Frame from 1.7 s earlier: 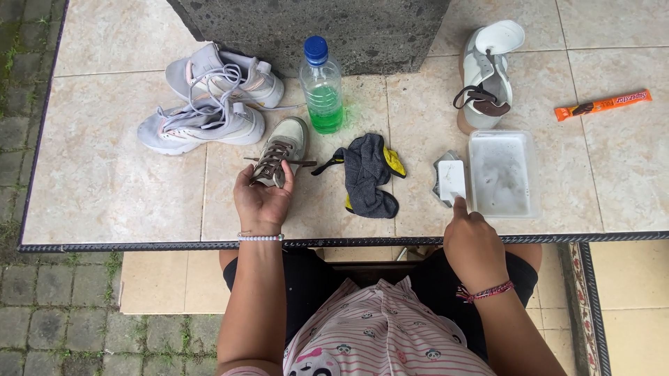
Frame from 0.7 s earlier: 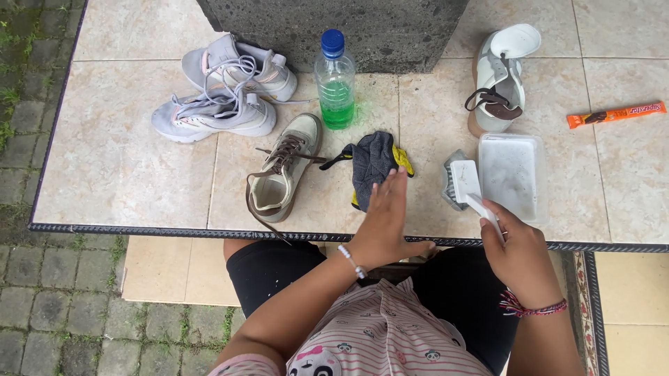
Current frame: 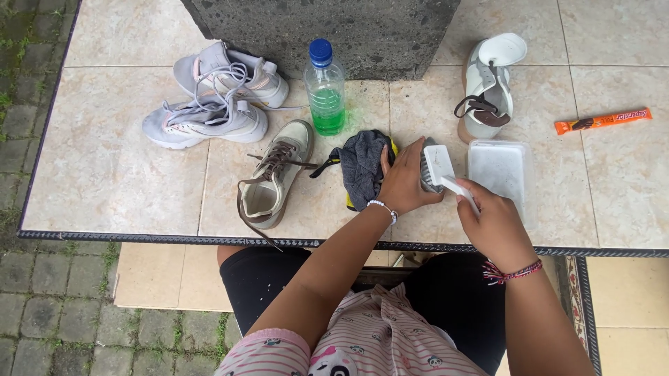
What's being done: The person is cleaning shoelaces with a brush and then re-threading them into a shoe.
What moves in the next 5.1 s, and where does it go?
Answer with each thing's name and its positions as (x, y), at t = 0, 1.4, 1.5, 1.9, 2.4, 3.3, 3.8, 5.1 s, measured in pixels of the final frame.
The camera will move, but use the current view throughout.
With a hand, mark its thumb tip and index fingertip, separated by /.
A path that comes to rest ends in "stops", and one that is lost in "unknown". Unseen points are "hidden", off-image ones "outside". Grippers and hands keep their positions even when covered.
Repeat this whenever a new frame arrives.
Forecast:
beige and white sneaker: (276, 173) (278, 162) (277, 162) (270, 154) (325, 166) (322, 185) (322, 185) (342, 180)
white scrub brush: (444, 176) (459, 149) (451, 154) (443, 181) (448, 172) (410, 151) (393, 123) (394, 126)
brown shoelace: (276, 161) (275, 155) (274, 155) (269, 151) (320, 175) (320, 178) (320, 178) (346, 173)
left hand: (444, 194)/(424, 138) (245, 175)/(252, 179) (237, 173)/(253, 172) (250, 166)/(253, 171) (296, 186)/(305, 184) (308, 208)/(325, 203) (315, 220)/(312, 203) (340, 196)/(338, 182)
right hand: (461, 199)/(455, 182) (471, 179)/(459, 172) (465, 180)/(450, 167) (451, 197)/(445, 187) (459, 163)/(449, 182) (407, 160)/(411, 157) (392, 134)/(398, 142) (355, 184)/(355, 189)

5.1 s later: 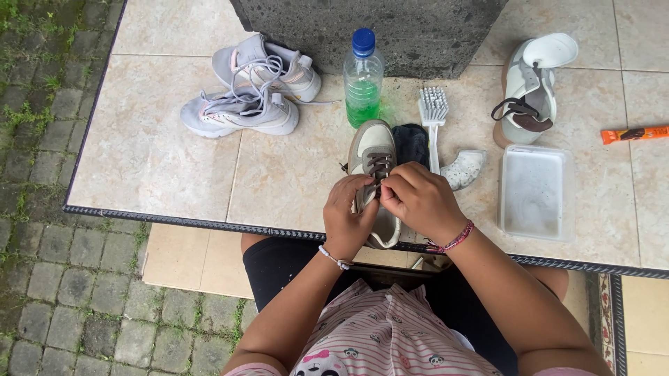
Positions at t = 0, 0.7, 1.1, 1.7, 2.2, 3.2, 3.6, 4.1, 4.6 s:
beige and white sneaker: (376, 180) (400, 182) (397, 190) (395, 194) (396, 193) (396, 191) (391, 194) (394, 189) (388, 192)
brown shoelace: (379, 172) (400, 160) (388, 175) (388, 173) (402, 168) (404, 169) (388, 183) (407, 167) (416, 161)
left hand: (371, 195)/(371, 181) (397, 194)/(391, 171) (388, 193)/(386, 186) (387, 198)/(387, 193) (383, 196)/(386, 186) (380, 202)/(383, 190) (379, 200)/(383, 187) (376, 199)/(376, 187) (373, 183)/(373, 180)
right hand: (388, 184)/(388, 189) (409, 159)/(414, 171) (391, 167)/(401, 176) (390, 179)/(394, 186) (415, 129)/(412, 145) (455, 123)/(449, 120) (395, 178)/(395, 179) (479, 88)/(476, 77) (392, 204)/(394, 194)

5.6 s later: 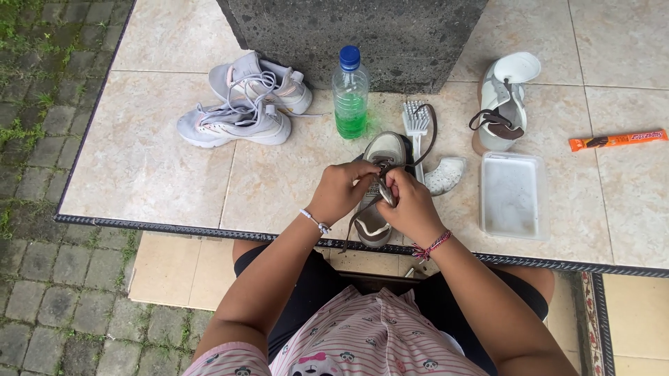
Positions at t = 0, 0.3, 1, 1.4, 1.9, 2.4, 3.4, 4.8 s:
brown shoelace: (385, 168) (375, 174) (379, 172) (367, 172) (371, 171) (369, 180) (378, 164) (378, 165)
left hand: (370, 174)/(382, 169) (371, 180)/(361, 176) (375, 182)/(371, 185) (329, 142)/(342, 149) (372, 191)/(383, 190) (311, 131)/(318, 121) (366, 184)/(369, 163) (366, 185)/(373, 188)
right hand: (385, 201)/(389, 188) (383, 208)/(387, 196) (390, 200)/(385, 168) (386, 199)/(384, 168) (384, 201)/(386, 166) (386, 205)/(388, 167) (393, 176)/(383, 167) (391, 154)/(387, 164)

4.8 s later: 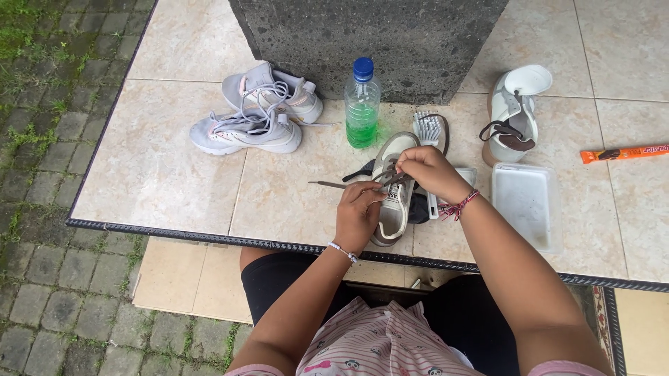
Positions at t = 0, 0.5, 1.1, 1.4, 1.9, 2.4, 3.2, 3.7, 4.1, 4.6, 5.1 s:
brown shoelace: (390, 175) (386, 172) (387, 158) (393, 160) (389, 170) (399, 161) (392, 173) (398, 167) (396, 168) (401, 170) (397, 161)
left hand: (378, 195)/(385, 198) (375, 193)/(382, 195) (371, 191)/(376, 189) (373, 192)/(380, 189) (372, 193)/(381, 193) (372, 194)/(380, 192) (374, 195)/(382, 193) (371, 196)/(386, 190) (372, 196)/(387, 189) (378, 199)/(400, 196) (375, 194)/(398, 192)
right hand: (403, 164)/(399, 174) (393, 157)/(387, 163) (399, 141)/(394, 118) (402, 139)/(409, 127) (384, 167)/(375, 158) (446, 93)/(446, 90) (392, 176)/(394, 175) (419, 161)/(418, 150) (405, 182)/(403, 182) (417, 183)/(411, 171) (408, 161)/(404, 150)

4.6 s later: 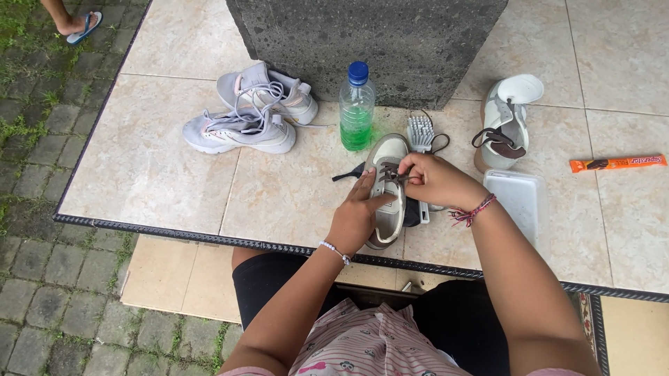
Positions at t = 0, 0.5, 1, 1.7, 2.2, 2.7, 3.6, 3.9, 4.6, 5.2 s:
brown shoelace: (394, 174) (390, 166) (402, 165) (416, 167) (390, 170) (433, 152) (381, 172) (384, 163) (390, 160) (395, 155)
left hand: (370, 203)/(392, 201) (367, 198)/(390, 196) (362, 201)/(389, 195) (361, 207)/(387, 198) (361, 203)/(378, 184) (363, 204)/(369, 189) (367, 198)/(369, 187) (371, 190)/(374, 163) (368, 185)/(379, 156) (370, 185)/(381, 157)
right hand: (410, 189)/(404, 176) (401, 166)/(397, 155) (425, 149)/(423, 166) (452, 129)/(467, 127) (413, 160)/(403, 147) (377, 169)/(382, 173) (387, 159)/(394, 160) (389, 154)/(385, 142) (402, 155)/(387, 142) (399, 133)/(396, 140)

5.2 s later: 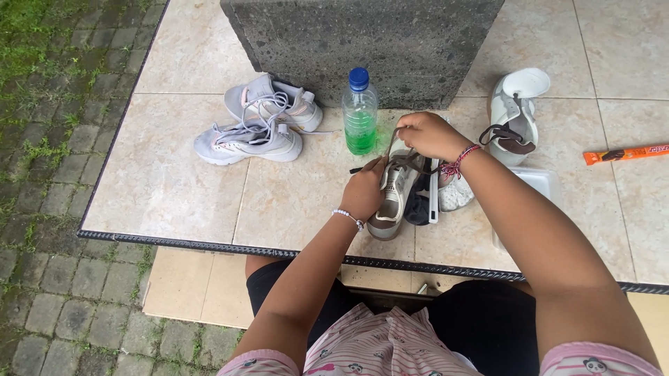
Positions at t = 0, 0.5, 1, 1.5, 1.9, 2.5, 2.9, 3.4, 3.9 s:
left hand: (375, 187)/(385, 159) (375, 186)/(385, 157) (376, 185)/(386, 155) (378, 184)/(386, 155) (377, 183)/(385, 155) (379, 177)/(386, 173) (376, 176)/(391, 166) (378, 177)/(389, 176) (381, 182)/(390, 169)
right hand: (401, 134)/(399, 141) (415, 100)/(403, 99) (434, 110)/(424, 106) (394, 161)/(391, 151) (438, 94)/(436, 93) (405, 161)/(403, 154) (416, 184)/(415, 180) (413, 175)/(404, 163) (389, 196)/(401, 171)

